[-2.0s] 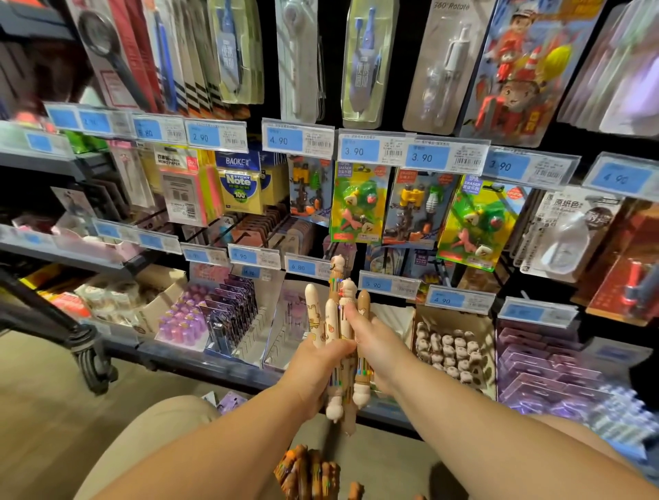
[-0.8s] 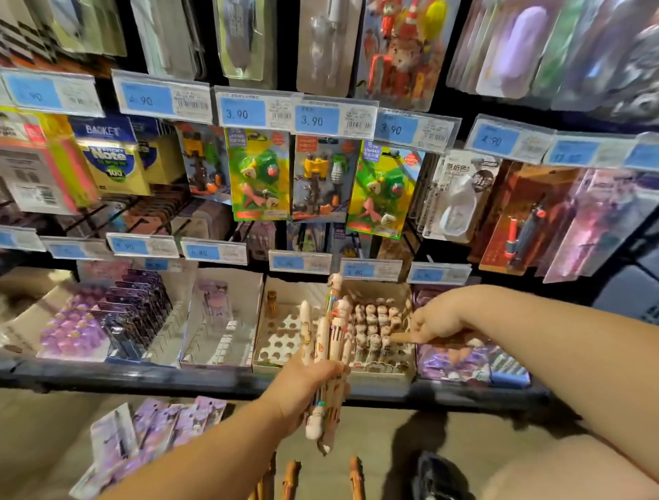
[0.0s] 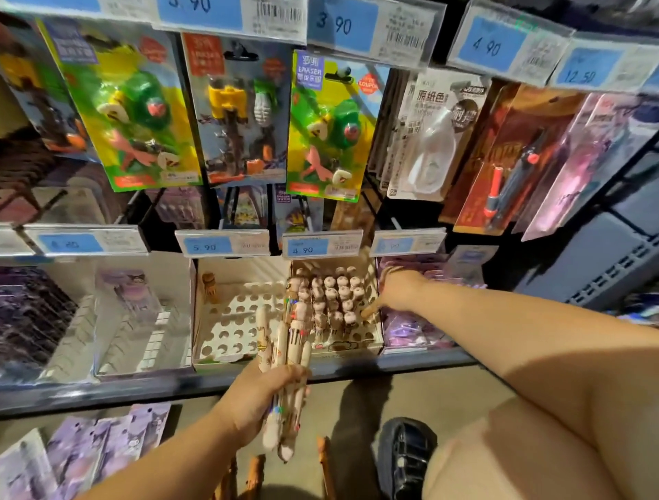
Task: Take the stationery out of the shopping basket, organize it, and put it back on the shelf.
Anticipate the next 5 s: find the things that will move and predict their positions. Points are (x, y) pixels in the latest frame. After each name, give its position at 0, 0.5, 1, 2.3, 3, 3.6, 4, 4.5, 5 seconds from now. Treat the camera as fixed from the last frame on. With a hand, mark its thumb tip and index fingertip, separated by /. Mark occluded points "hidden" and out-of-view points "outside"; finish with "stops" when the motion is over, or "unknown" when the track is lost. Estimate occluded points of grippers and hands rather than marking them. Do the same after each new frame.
bunch of cream multicolor pens: (285, 371) (287, 351) (289, 354) (280, 397) (285, 391) (275, 386) (278, 383) (287, 382) (298, 387)
cream multicolor pen: (375, 306) (367, 296) (361, 299) (357, 297) (365, 315) (360, 322) (362, 322) (361, 325) hidden
left hand: (304, 377)/(306, 363) (303, 352)/(304, 345) (307, 357)/(308, 348) (300, 399)/(303, 390) (304, 386)/(311, 385) (292, 380)/(298, 375) (297, 377)/(303, 372) (306, 377)/(314, 374) (317, 379)/(332, 383)
right hand: (377, 294)/(386, 294) (372, 296)/(372, 294) (357, 307)/(357, 295) (361, 261)/(367, 258) (360, 304)/(357, 288) (356, 321)/(356, 311) (366, 314)/(358, 313) (336, 297)/(347, 303) (307, 328)/(301, 323)

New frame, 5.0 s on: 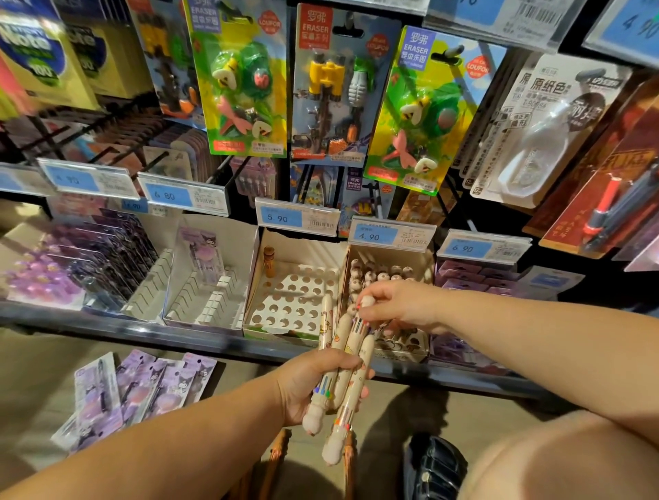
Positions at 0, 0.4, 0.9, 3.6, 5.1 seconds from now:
bunch of cream multicolor pens: (340, 371) (339, 370) (327, 383) (345, 353) (334, 365)
cream multicolor pen: (356, 335) (360, 332) (375, 307) (411, 280) (433, 280)
left hand: (361, 368)/(374, 376) (359, 379)/(375, 379) (349, 392)/(357, 379) (368, 355)/(377, 347) (368, 356)/(369, 355)
right hand: (358, 316)/(352, 310) (362, 300)/(362, 304) (396, 274)/(392, 270) (392, 279)/(399, 285) (439, 263)/(440, 256)

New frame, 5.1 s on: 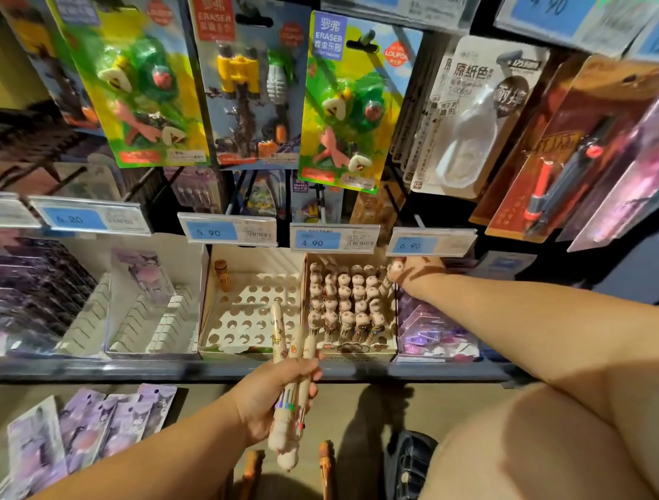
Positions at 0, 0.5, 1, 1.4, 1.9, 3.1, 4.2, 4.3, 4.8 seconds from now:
bunch of cream multicolor pens: (290, 383) (291, 373) (293, 371) (294, 372) (285, 341) (291, 357) (294, 349) (296, 349) (286, 327)
cream multicolor pen: hidden hidden hidden hidden (305, 343) (395, 305) (386, 292) (386, 292) hidden
cream multicolor pen: hidden hidden hidden hidden hidden (305, 372) (307, 364) (309, 362) (311, 338)
cream multicolor pen: hidden hidden hidden hidden hidden (274, 339) (278, 333) (279, 334) (270, 322)
left hand: (325, 369)/(328, 366) (319, 361)/(330, 355) (328, 357)/(330, 350) (322, 355)/(327, 353) (308, 324)/(319, 324) (313, 342)/(316, 335) (313, 336)/(318, 327) (311, 330)/(319, 326) (304, 308)/(318, 310)

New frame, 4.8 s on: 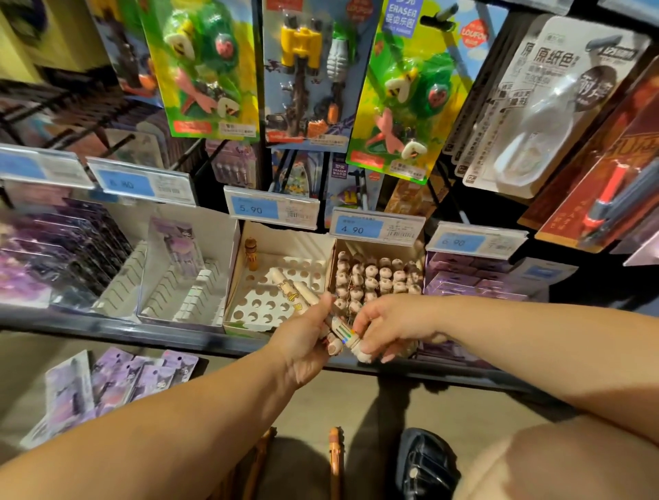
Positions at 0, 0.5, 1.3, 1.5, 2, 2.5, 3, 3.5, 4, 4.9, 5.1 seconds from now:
cream multicolor pen: (338, 325) (398, 323) (411, 313) (412, 311) (412, 310) hidden hidden hidden hidden hidden hidden
cream multicolor pen: (299, 304) (318, 325) (321, 328) (322, 326) (331, 324) (352, 314) (402, 306) (429, 311) (419, 319) (409, 326) (409, 326)
left hand: (333, 294)/(347, 298) (345, 325)/(347, 339) (349, 327)/(349, 343) (351, 326)/(350, 343) (332, 298)/(346, 330) (358, 304)/(361, 306) (368, 305)/(372, 303) (363, 311)/(361, 279) (363, 320)/(362, 284) (253, 401)/(250, 386) (222, 427)/(219, 408)
right hand: (360, 350)/(353, 336) (417, 312)/(413, 305) (416, 305)/(422, 289) (412, 299)/(413, 291) (408, 295)/(417, 299) (366, 339)/(360, 337) (438, 303)/(435, 305) (432, 302)/(441, 297) (415, 318)/(418, 301) (316, 413)/(326, 408) (318, 440)/(334, 439)

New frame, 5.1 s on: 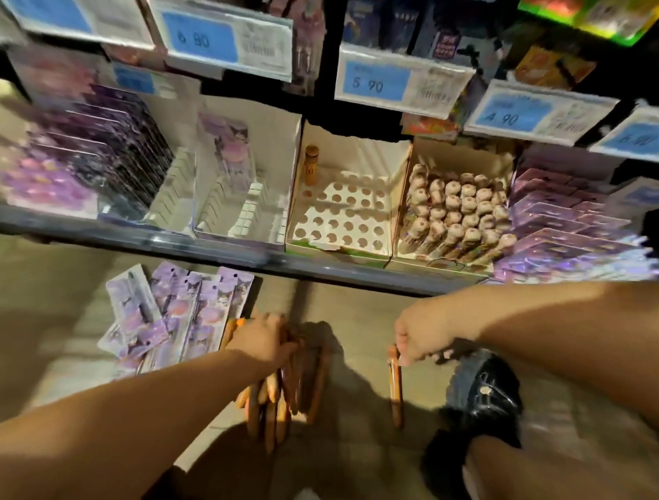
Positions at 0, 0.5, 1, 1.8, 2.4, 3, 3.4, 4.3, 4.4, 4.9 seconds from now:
bunch of orange multicolor pens: (270, 387) (282, 371) (290, 378) (291, 379) (293, 379) (291, 369) (253, 316) (142, 179) (143, 180) (199, 179)
orange multicolor pen: (395, 387) (381, 382) (313, 373) (310, 365) hidden hidden hidden hidden hidden hidden
left hand: (294, 341)/(286, 323) (271, 366)/(242, 348) (266, 367)/(237, 342) (279, 350)/(265, 351) (290, 354)/(274, 349) (287, 346)/(286, 332) (222, 303)/(238, 290) outside/(71, 142) outside/(70, 135) outside/(143, 136)
right hand: (400, 358)/(415, 357) (372, 376)/(390, 374) (302, 352)/(319, 360) (275, 367)/(295, 356) (278, 374)/(285, 354) (268, 367)/(275, 337) (211, 319)/(207, 294) outside outside (65, 88)/(103, 91)

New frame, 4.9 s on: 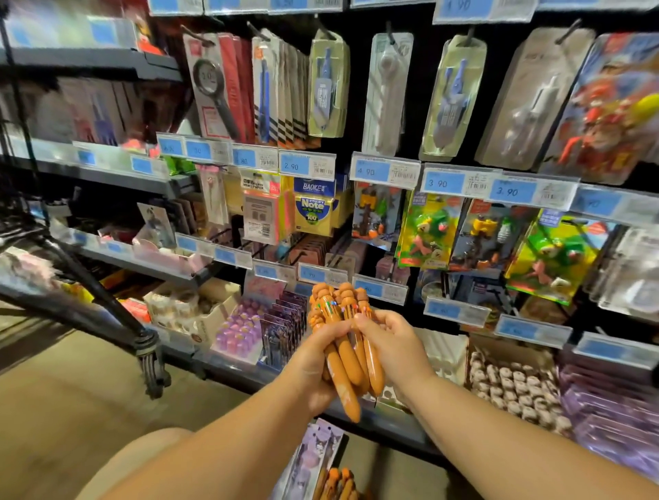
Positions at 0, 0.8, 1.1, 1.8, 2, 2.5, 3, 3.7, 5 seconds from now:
bunch of orange multicolor pens: (345, 345) (362, 366) (371, 367) (389, 361) (397, 358) (386, 403) (377, 405) (354, 398) (365, 403)
orange multicolor pen: hidden hidden hidden hidden (430, 362) (409, 395) (398, 394) (402, 353) (389, 351)
left hand: (354, 325)/(363, 327) (375, 349)/(385, 351) (379, 353)/(390, 358) (403, 341)/(409, 343) (410, 347)/(416, 347) (398, 391)/(403, 394) (391, 390)/(399, 399) (367, 387)/(370, 394) (376, 390)/(379, 397)
right hand: (355, 315)/(357, 314) (367, 333)/(374, 324) (373, 338)/(378, 326) (387, 328)/(392, 323) (400, 332)/(403, 330) (390, 382)/(394, 373) (381, 384)/(383, 371) (402, 349)/(405, 332) (382, 338)/(387, 343)

